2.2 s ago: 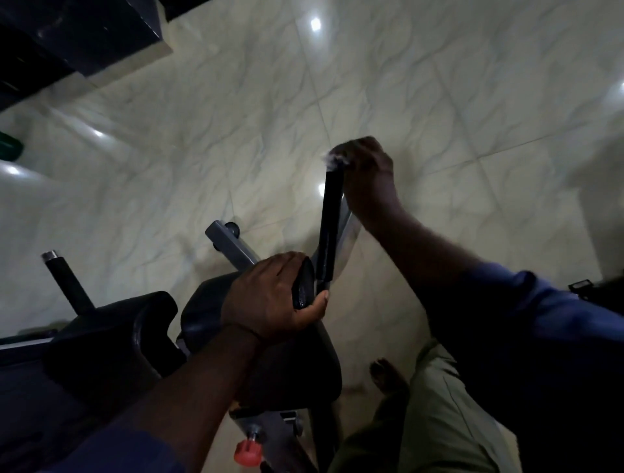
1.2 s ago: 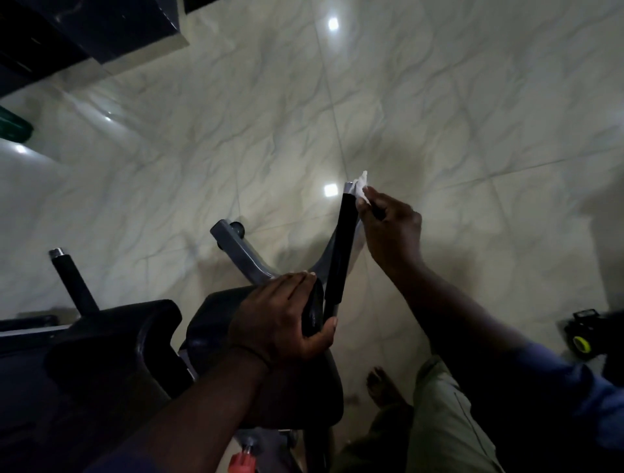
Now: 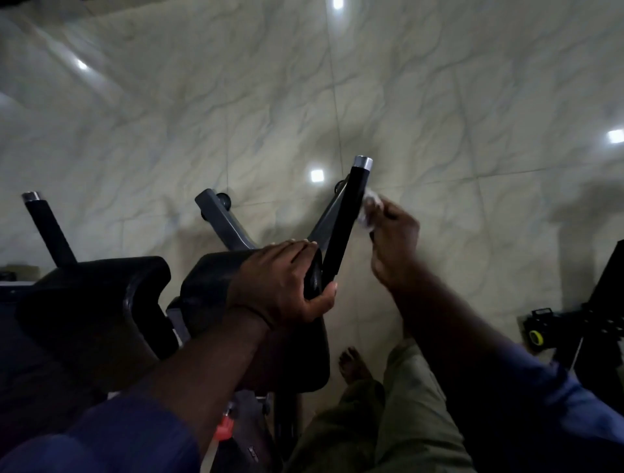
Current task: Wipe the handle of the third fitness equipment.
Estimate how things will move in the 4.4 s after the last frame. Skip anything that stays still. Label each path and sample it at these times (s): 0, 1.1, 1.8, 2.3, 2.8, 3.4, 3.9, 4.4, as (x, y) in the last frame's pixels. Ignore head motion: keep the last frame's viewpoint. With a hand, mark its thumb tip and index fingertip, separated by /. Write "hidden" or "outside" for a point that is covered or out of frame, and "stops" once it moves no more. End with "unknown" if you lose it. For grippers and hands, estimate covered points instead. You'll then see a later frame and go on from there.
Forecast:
small white wipe: (370, 207) (353, 254) (338, 242) (334, 218) (341, 210) (359, 155) (361, 159) (359, 169)
left hand: (328, 281)/(308, 246) (328, 281)/(304, 256) (324, 276)/(309, 257) (325, 274)/(305, 251) (319, 273)/(308, 247) (322, 268)/(302, 248) (319, 272)/(298, 251) (320, 275)/(300, 255)
right hand: (365, 200)/(359, 206) (344, 254)/(340, 253) (350, 230)/(336, 240) (348, 211)/(339, 219) (355, 190)/(340, 201) (364, 148)/(365, 149) (355, 150)/(347, 153) (376, 183)/(354, 159)

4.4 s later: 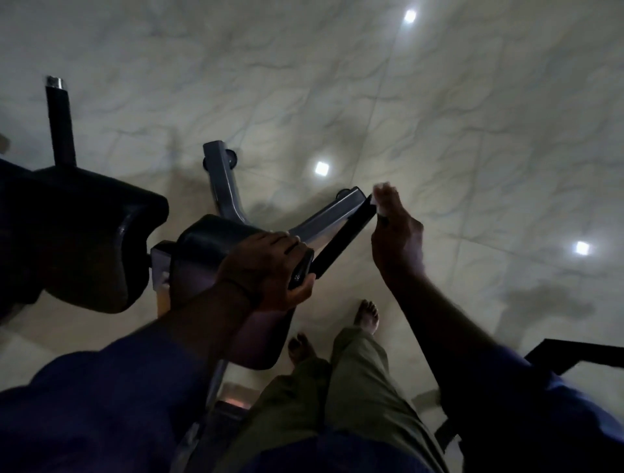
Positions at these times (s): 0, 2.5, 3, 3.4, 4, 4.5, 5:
small white wipe: (378, 199) (367, 193) (399, 24) outside outside outside outside
left hand: (308, 276)/(297, 250) (311, 245)/(287, 236) (350, 103)/(323, 112) outside outside outside (33, 90)/(26, 130)
right hand: (387, 218)/(378, 189) (384, 191)/(364, 189) (400, 15)/(385, 23) outside outside outside outside

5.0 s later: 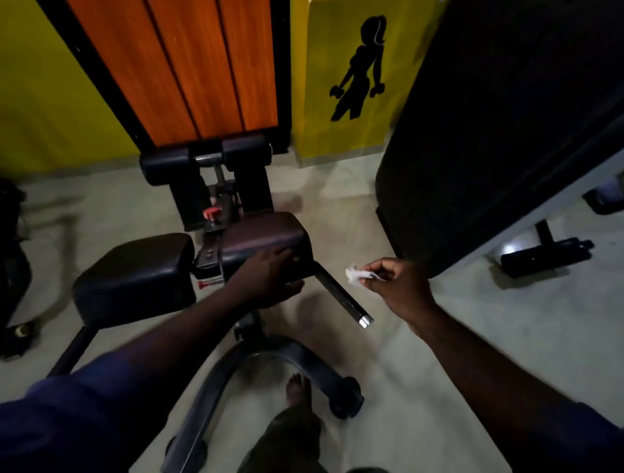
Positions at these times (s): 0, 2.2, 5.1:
small white wipe: (359, 276) hidden (320, 283)
left hand: (299, 286)/(292, 264) (316, 255)/(306, 229) (313, 256)/(306, 230)
right hand: (356, 277)/(363, 276) (321, 259)/(319, 257) (326, 284)/(321, 282)

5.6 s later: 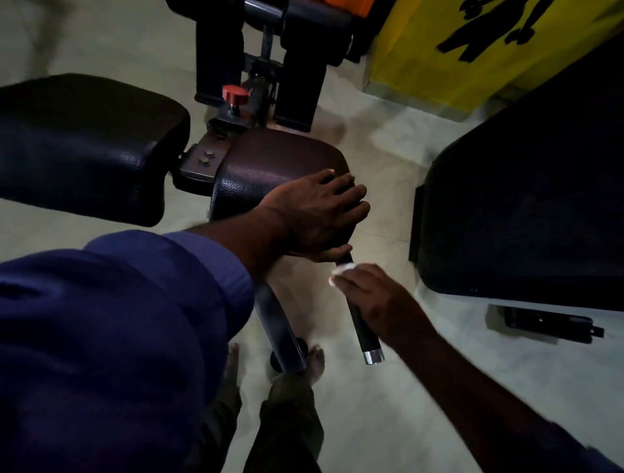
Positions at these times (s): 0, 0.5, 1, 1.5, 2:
small white wipe: (341, 272) (355, 336) (364, 367) (358, 308) (348, 260)
right hand: (353, 294)/(339, 277) (370, 340)/(351, 323) (387, 389)/(362, 373) (374, 317)/(358, 304) (356, 269)/(351, 255)

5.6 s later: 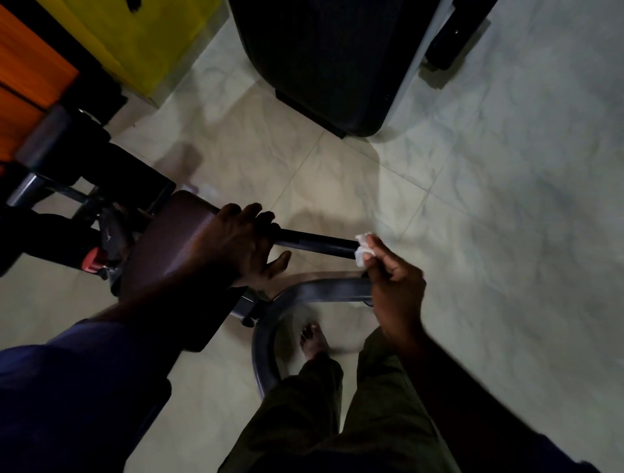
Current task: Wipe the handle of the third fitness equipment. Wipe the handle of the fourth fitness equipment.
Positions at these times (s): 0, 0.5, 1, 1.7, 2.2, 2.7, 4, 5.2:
small white wipe: hidden hidden (344, 252) (298, 210) (311, 208) hidden (345, 214) outside

